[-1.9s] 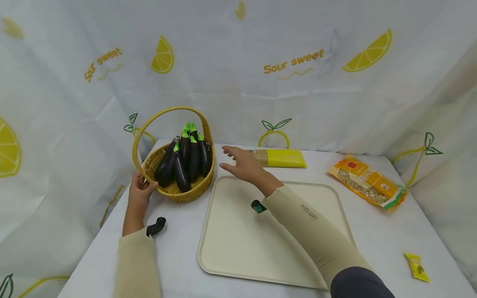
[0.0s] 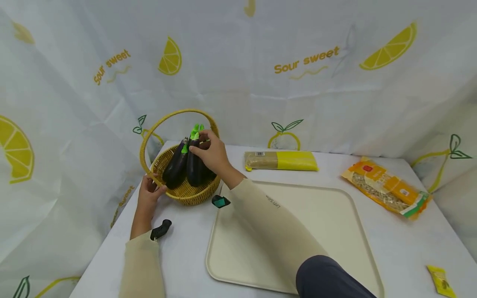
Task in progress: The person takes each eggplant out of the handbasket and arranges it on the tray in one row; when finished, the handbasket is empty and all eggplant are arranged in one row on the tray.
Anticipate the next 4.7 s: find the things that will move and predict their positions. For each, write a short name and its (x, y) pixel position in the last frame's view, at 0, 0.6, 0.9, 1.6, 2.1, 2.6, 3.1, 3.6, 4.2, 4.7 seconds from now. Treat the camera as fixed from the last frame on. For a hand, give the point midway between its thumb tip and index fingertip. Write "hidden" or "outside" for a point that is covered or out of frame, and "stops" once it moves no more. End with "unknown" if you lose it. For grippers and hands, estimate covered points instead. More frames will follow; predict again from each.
dark eggplant with green stem: (195, 165) (221, 183) (226, 199) (225, 205) stops
dark eggplant with green stem: (202, 163) (202, 163) (202, 163) (202, 163) (202, 163) (202, 163) (200, 165) (201, 163) (206, 159) (231, 177)
right hand: (198, 141) (231, 156) (237, 173) (234, 182) (234, 178) (208, 149) (203, 141) (205, 141) (218, 136) (243, 154)

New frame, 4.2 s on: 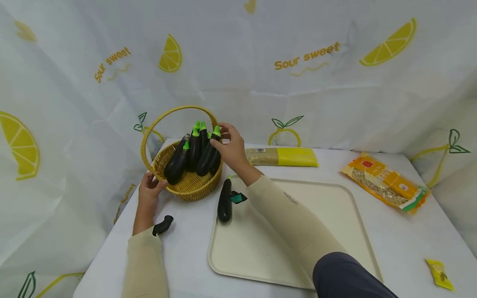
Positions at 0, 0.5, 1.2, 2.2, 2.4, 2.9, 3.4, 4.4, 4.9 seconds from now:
dark eggplant with green stem: (208, 156) (233, 174) (242, 199) (240, 204) stops
dark eggplant with green stem: (194, 151) (194, 151) (194, 151) (194, 151) (194, 151) (194, 152) (194, 152) (204, 155) (231, 163)
right hand: (219, 132) (245, 150) (247, 174) (238, 164) (224, 155) (200, 135) (199, 134) (214, 131) (237, 138)

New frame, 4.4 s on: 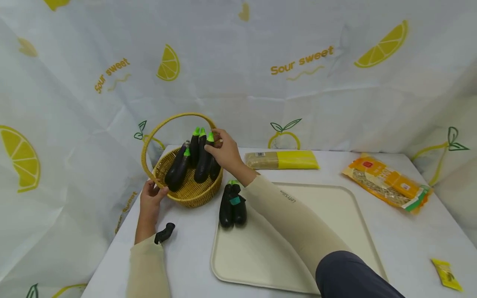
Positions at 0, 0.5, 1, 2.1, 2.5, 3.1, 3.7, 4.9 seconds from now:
dark eggplant with green stem: (204, 161) (230, 168) (254, 192) (257, 214) stops
dark eggplant with green stem: (179, 171) (179, 171) (179, 171) (179, 171) (179, 171) (180, 172) (178, 172) (247, 175)
right hand: (213, 137) (236, 143) (259, 164) (253, 177) (215, 162) (190, 152) (187, 153) (258, 151)

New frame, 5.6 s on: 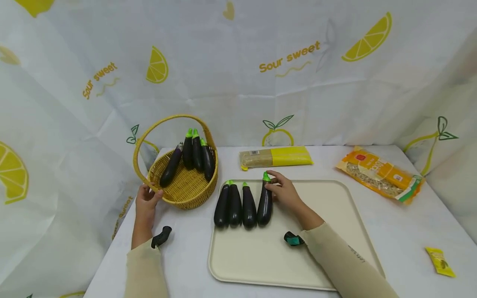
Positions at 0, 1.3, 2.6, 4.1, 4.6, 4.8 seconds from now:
dark eggplant with green stem: (265, 203) (264, 213) stops
purple eggplant with gray stem: (171, 167) (171, 167) (168, 169) (214, 163) (248, 176) (262, 184)
right hand: (272, 177) (206, 161) (176, 148) (225, 135) (258, 147) (271, 154)

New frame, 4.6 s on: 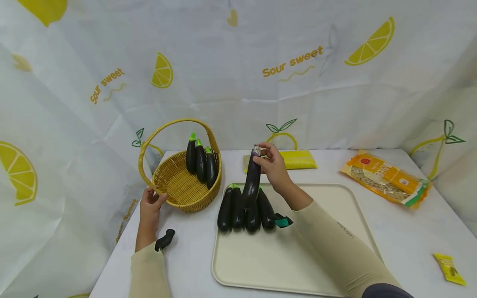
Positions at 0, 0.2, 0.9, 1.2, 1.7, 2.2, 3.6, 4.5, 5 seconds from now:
purple eggplant with gray stem: (252, 180) (265, 188) (284, 206) (282, 209) (282, 211) (280, 211) (277, 196) stops
right hand: (262, 151) (275, 157) (289, 178) (286, 182) (284, 187) (284, 186) (208, 155) (208, 153) (211, 151)

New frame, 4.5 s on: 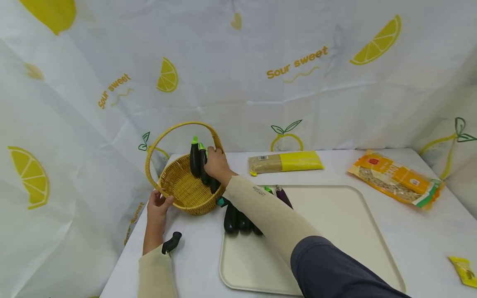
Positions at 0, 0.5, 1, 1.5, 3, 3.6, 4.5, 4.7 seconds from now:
dark eggplant with green stem: (214, 179) (213, 176) (212, 172) (221, 174) (296, 193) (305, 207) (302, 214) (302, 214)
right hand: (214, 156) (216, 153) (220, 150) (232, 153) (303, 170) (308, 184) (305, 189) (300, 185)

